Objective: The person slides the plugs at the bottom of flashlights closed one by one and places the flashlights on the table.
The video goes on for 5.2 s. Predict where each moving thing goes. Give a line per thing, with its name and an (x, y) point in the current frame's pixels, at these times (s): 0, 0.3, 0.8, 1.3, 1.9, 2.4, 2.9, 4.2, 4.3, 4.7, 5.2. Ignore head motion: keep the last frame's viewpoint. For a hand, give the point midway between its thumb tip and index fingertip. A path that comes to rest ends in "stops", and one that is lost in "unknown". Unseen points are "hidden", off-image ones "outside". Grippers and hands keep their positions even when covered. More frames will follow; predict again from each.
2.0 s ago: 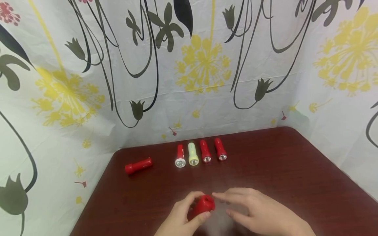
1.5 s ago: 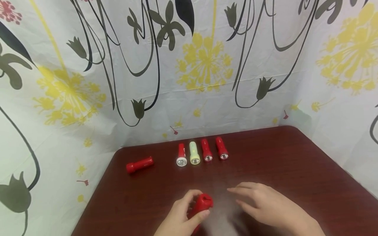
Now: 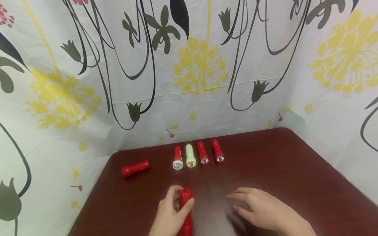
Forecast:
red flashlight: (186, 212) (193, 197) (220, 156) (230, 147) stops
left hand: (193, 194) (201, 177) (226, 144) (235, 139) (237, 143) (219, 133) (195, 183) (185, 201) (186, 202) (189, 204) (191, 206)
right hand: (233, 207) (231, 209) (230, 213) (229, 218) (230, 219) (232, 205) (236, 189) (230, 199) (231, 199) stops

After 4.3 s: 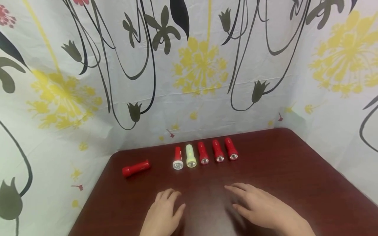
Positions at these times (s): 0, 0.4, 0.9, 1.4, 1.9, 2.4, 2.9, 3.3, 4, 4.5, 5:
red flashlight: (136, 168) (136, 168) (136, 168) (136, 168) (136, 168) (136, 168) (136, 168) (136, 168) (140, 170) (161, 163) (186, 178)
left hand: (187, 202) (190, 204) (191, 206) (191, 207) (191, 207) (179, 196) (153, 170) (148, 167) (149, 166) (173, 157) (197, 174)

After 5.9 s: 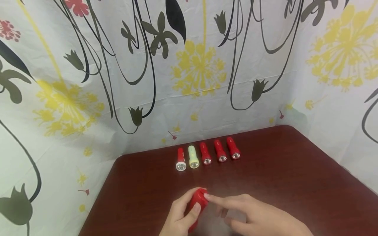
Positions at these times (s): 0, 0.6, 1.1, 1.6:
red flashlight: (196, 208) (205, 216) (186, 214) (180, 212)
left hand: (207, 197) (216, 209) (195, 202) (187, 196)
right hand: (218, 210) (228, 212) (244, 207) (247, 206)

